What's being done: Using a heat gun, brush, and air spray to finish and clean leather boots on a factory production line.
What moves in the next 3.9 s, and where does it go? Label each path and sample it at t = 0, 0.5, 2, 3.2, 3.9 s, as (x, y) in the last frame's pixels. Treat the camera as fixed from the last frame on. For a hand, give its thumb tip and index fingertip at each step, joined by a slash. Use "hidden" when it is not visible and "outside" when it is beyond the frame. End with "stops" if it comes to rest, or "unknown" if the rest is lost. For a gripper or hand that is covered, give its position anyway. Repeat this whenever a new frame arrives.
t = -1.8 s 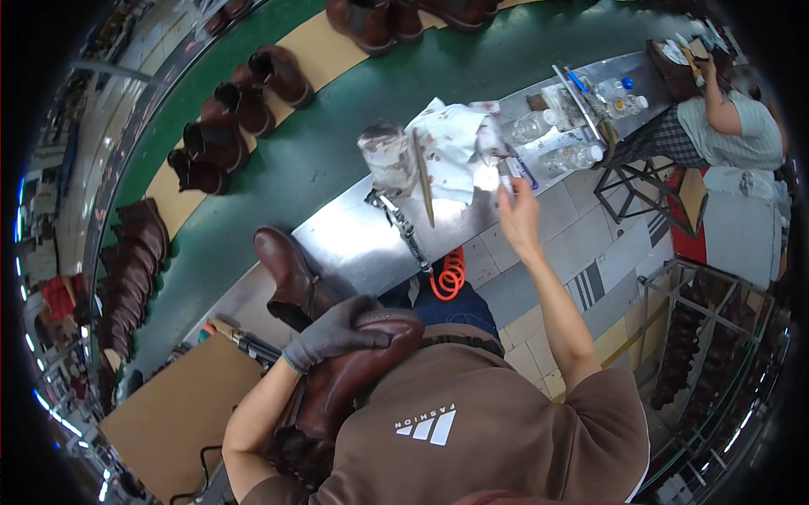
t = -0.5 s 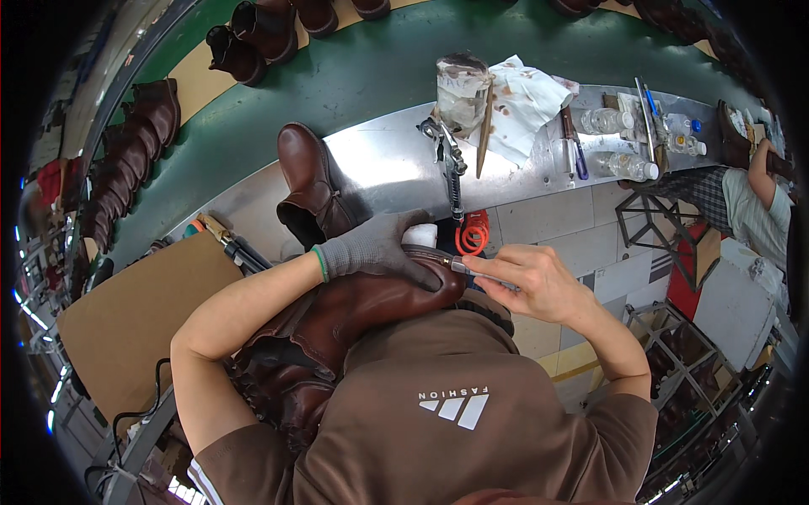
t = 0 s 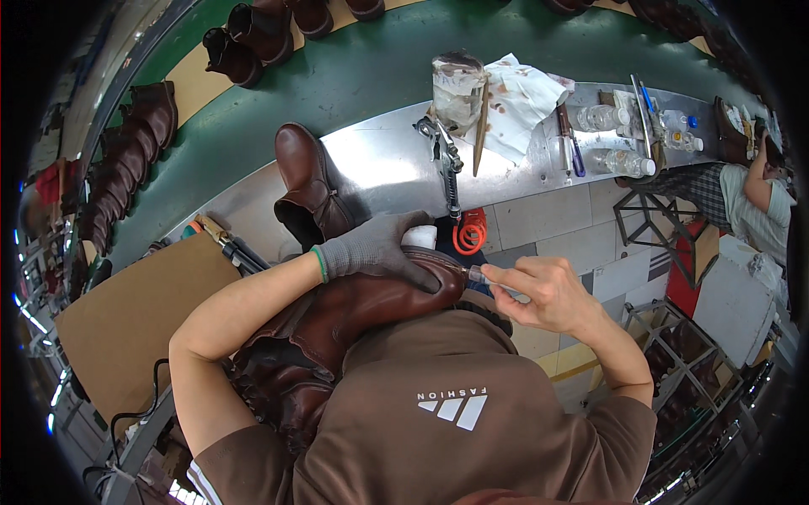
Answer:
plastic syringe: (496, 282) (484, 253) (481, 266) (513, 285) (451, 238)
white sponge: (420, 236) (424, 234) (424, 240) (425, 240) (386, 207)
left hand: (428, 289)/(425, 221) (425, 303)/(413, 209) (430, 294)/(421, 232) (433, 296)/(428, 232) (432, 293)/(438, 235)
right hand: (502, 290)/(491, 273) (481, 262)/(469, 238) (487, 284)/(466, 245) (511, 291)/(498, 270) (450, 300)/(438, 263)

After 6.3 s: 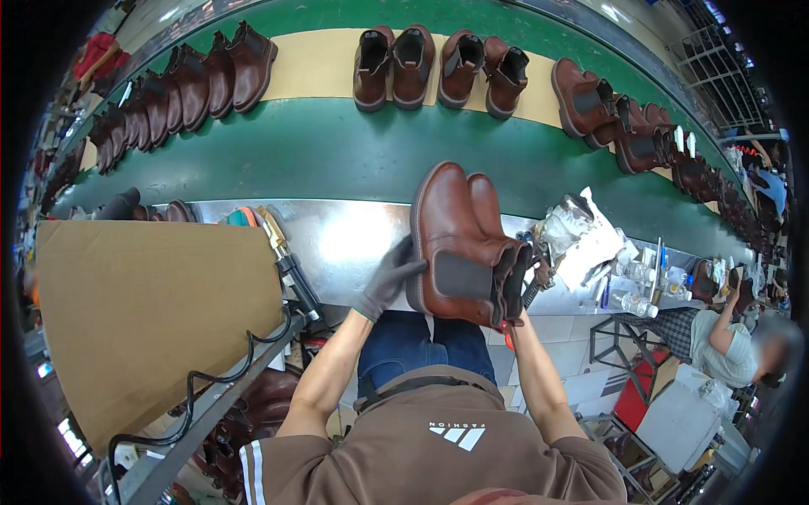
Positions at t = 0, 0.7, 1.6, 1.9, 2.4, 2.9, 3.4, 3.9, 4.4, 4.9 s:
brown leather boot: (455, 250) (448, 177) (429, 228) (408, 205) (471, 207) hidden hidden hidden (448, 170) (426, 154)
brown leather boot: (493, 227) (509, 184) (477, 230) (443, 273) (409, 221) hidden hidden hidden (490, 207) (477, 179)
metal spray gun with cup: (549, 250) (549, 250) (549, 250) (549, 250) (549, 250) (544, 251) (555, 216) (536, 238) stops
left hand: (421, 256)/(424, 238) (416, 190)/(457, 190) (394, 253)/(417, 248) unknown
right hand: (508, 256)/(485, 256) (533, 209)/(500, 211) (450, 286)/(451, 279) (454, 224)/(468, 213) (564, 249)/(576, 228) (522, 270)/(524, 272) (520, 271)/(521, 265) (523, 243)/(551, 222) (509, 152)/(495, 145) (468, 131)/(457, 115)

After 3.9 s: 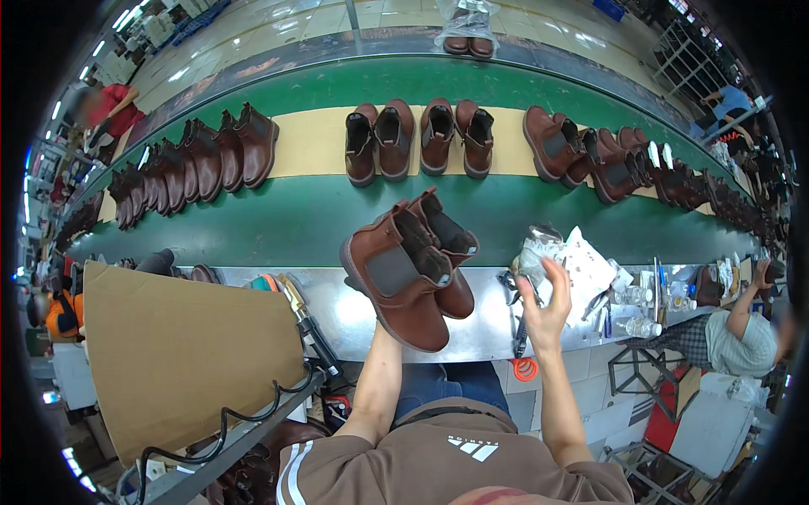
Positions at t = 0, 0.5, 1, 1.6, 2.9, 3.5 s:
brown leather boot: hidden (439, 233) (420, 221) (340, 225) (311, 147) (311, 147)
brown leather boot: hidden (474, 260) (463, 238) (294, 233) (279, 146) (279, 146)
pair of brown leather boots: (378, 141) (378, 141) (378, 141) (378, 141) (416, 294) (455, 297)
right hand: (512, 289)/(536, 266) (488, 211)/(476, 207) (454, 196)/(444, 183) (304, 182)/(303, 180) (431, 371)/(433, 354) (493, 285)/(466, 291)

